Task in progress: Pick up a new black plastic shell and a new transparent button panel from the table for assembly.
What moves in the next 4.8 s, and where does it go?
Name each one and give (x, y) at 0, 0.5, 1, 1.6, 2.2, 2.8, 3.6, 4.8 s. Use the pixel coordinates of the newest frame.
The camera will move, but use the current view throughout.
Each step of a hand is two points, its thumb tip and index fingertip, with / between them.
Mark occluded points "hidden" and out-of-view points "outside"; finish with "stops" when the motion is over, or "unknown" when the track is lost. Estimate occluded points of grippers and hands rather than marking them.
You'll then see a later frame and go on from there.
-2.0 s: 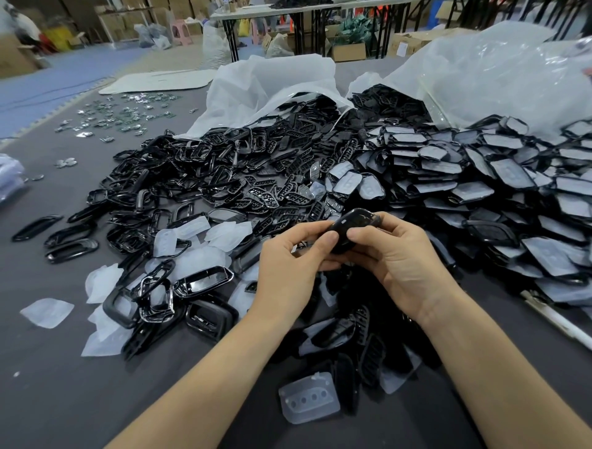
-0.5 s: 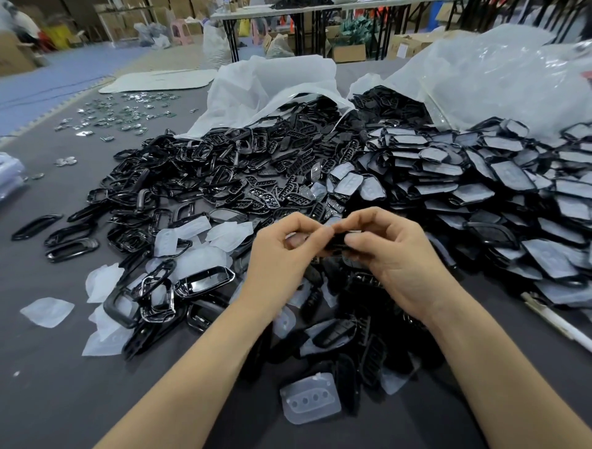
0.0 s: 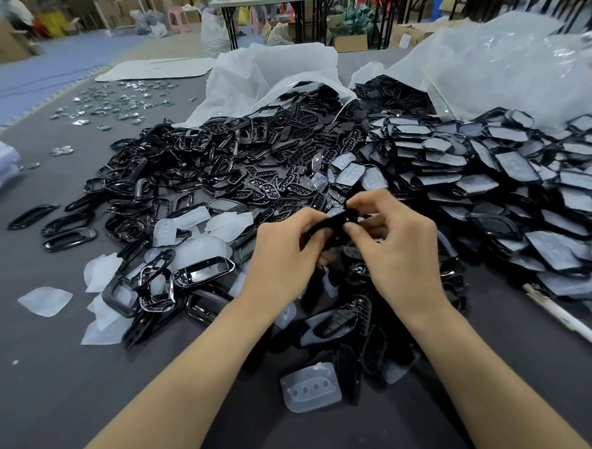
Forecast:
black key shell with buttons: (331, 227) (268, 193) (297, 199) (310, 212) (317, 214) (323, 217) (327, 218) (342, 229)
transparent button panel: hidden hidden (306, 242) (346, 196) (340, 216) (351, 213) (342, 224) (347, 225)
left hand: (322, 229)/(332, 223) (263, 195)/(264, 195) (294, 204)/(295, 205) (308, 211)/(310, 213) (316, 217)/(315, 221) (321, 220)/(320, 221) (334, 222)/(328, 227) (331, 221)/(357, 214)
right hand: (346, 223)/(348, 203) (269, 313)/(271, 288) (311, 242)/(319, 244) (356, 239)/(343, 198) (345, 217)/(347, 215) (358, 206)/(362, 207) (346, 215)/(356, 216) (353, 210)/(360, 218)

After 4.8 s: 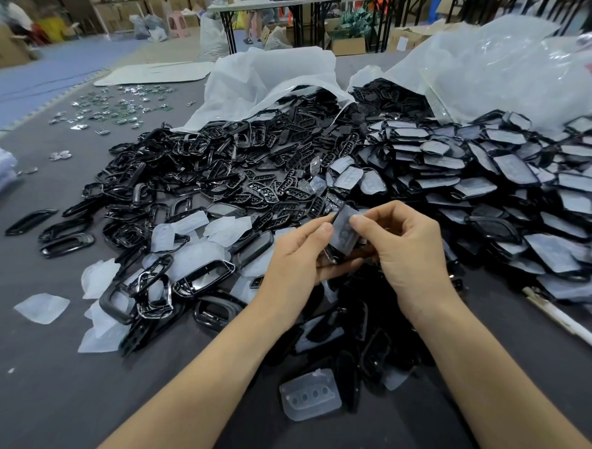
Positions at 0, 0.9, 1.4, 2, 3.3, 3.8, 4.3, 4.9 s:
left hand: (329, 226)/(355, 218) (334, 233)/(354, 219) (335, 234)/(356, 220) (338, 234)/(359, 218) (346, 244)/(363, 217) (346, 241)/(361, 214) (348, 244)/(366, 219) (334, 236)/(353, 232)
right hand: (351, 214)/(358, 222) (349, 216)/(360, 225) (352, 215)/(366, 220) (352, 221)/(357, 226) (353, 213)/(354, 225) (363, 193)/(344, 223) (355, 215)/(351, 226) (360, 206)/(356, 218)

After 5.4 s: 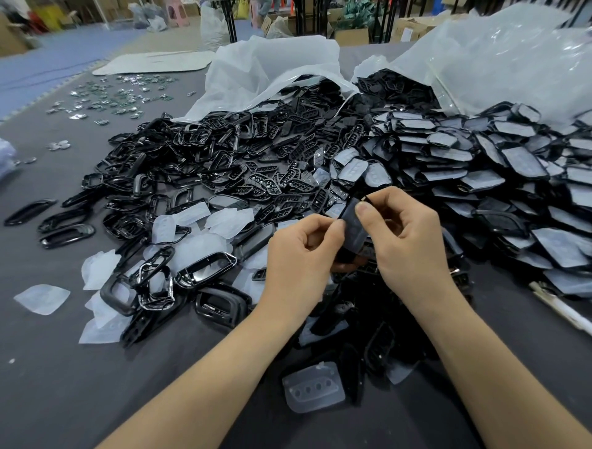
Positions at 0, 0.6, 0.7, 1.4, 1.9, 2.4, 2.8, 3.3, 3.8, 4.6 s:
black key shell with buttons: (354, 230) (364, 223) (363, 223) (360, 222) (350, 224) (347, 218) (344, 218) (353, 220) (355, 230) (357, 231)
transparent button panel: (354, 228) (364, 221) (364, 221) (361, 220) (350, 224) (347, 218) (344, 217) (353, 219) (355, 230) (357, 231)
left hand: (340, 218)/(351, 232) (358, 230)/(365, 201) (358, 232)/(366, 202) (344, 226)/(360, 207) (365, 237)/(360, 192) (355, 233)/(355, 191) (349, 231)/(352, 189) (355, 235)/(355, 194) (358, 241)/(364, 198) (350, 233)/(355, 235)
right hand: (356, 201)/(355, 211) (372, 195)/(366, 211) (371, 195)/(367, 211) (368, 194)/(365, 210) (358, 201)/(360, 219) (353, 198)/(351, 210) (354, 212)/(346, 216) (370, 199)/(355, 220) (357, 203)/(354, 212) (357, 200)/(360, 210)

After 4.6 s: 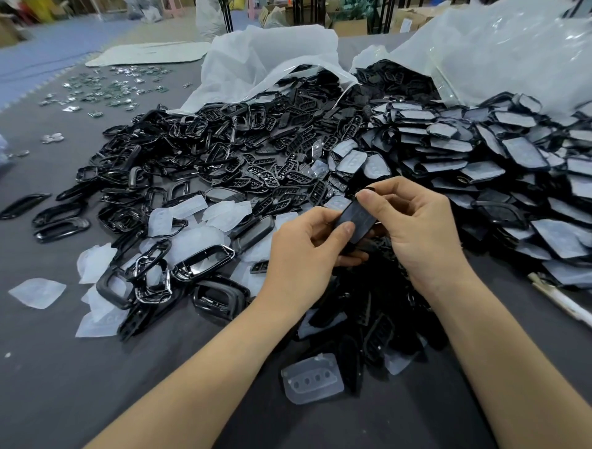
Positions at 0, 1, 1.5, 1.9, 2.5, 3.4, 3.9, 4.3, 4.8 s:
black key shell with buttons: (355, 222) (352, 220) (365, 217) (354, 204) (355, 202) (350, 195) (351, 196) (359, 196) (360, 196)
left hand: (348, 224)/(354, 226) (333, 213)/(352, 218) (358, 244)/(365, 184) (344, 220)/(358, 193) (336, 208)/(354, 206) (331, 203)/(346, 196) (330, 204)/(348, 198) (333, 203)/(360, 202) (338, 207)/(362, 205)
right hand: (356, 190)/(359, 200) (371, 180)/(352, 196) (374, 193)/(366, 195) (381, 182)/(365, 194) (380, 188)/(368, 194) (383, 188)/(373, 181) (385, 186)/(386, 183) (388, 183)/(382, 185) (389, 182)/(374, 182)

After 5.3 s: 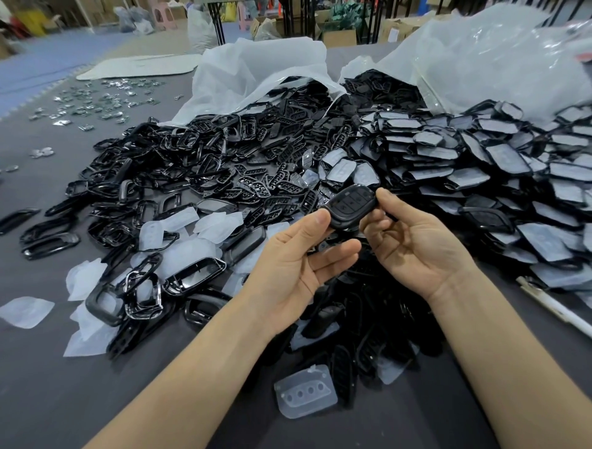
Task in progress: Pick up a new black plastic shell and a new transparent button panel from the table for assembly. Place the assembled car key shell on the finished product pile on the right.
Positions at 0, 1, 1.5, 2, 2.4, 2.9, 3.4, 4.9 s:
black key shell with buttons: (351, 206) (428, 243) (467, 246) (466, 238) (549, 201) hidden hidden hidden
left hand: (327, 217)/(350, 215) (461, 278)/(465, 251) (508, 273)/(521, 260) (495, 273)/(520, 247) (464, 229)/(511, 194) (545, 262)/(558, 247) (527, 230)/(578, 211) (317, 207)/(307, 230)
right hand: (375, 193)/(371, 192) (402, 205)/(410, 208) unknown

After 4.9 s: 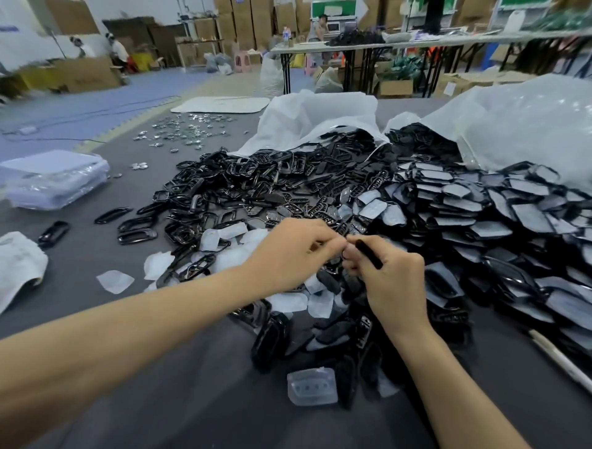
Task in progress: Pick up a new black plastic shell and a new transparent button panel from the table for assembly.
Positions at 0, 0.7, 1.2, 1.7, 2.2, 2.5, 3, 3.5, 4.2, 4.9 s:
black button insert: (368, 254) (375, 242) (367, 244) (360, 234) (373, 229) (371, 229) (375, 234) (380, 234) hidden hidden
hollow black shell frame: hidden hidden (303, 183) (341, 237) (351, 244) (349, 242) (349, 243) (363, 245) (406, 248) (403, 255)
left hand: (344, 235)/(333, 253) (236, 226)/(228, 211) (308, 177)/(306, 184) (338, 240)/(348, 231) (341, 242)/(344, 217) (339, 240)/(342, 215) (340, 242)/(346, 215) (352, 253)/(360, 216) (395, 254)/(420, 242) (387, 258)/(419, 249)
right hand: (349, 247)/(345, 238) (369, 242)/(365, 236) (367, 247)/(365, 238) (366, 247)/(363, 235) (376, 237)/(374, 227) (374, 236)/(373, 226) (376, 236)/(377, 228) (377, 245)/(387, 230) (535, 258)/(513, 253) (494, 274)/(502, 262)

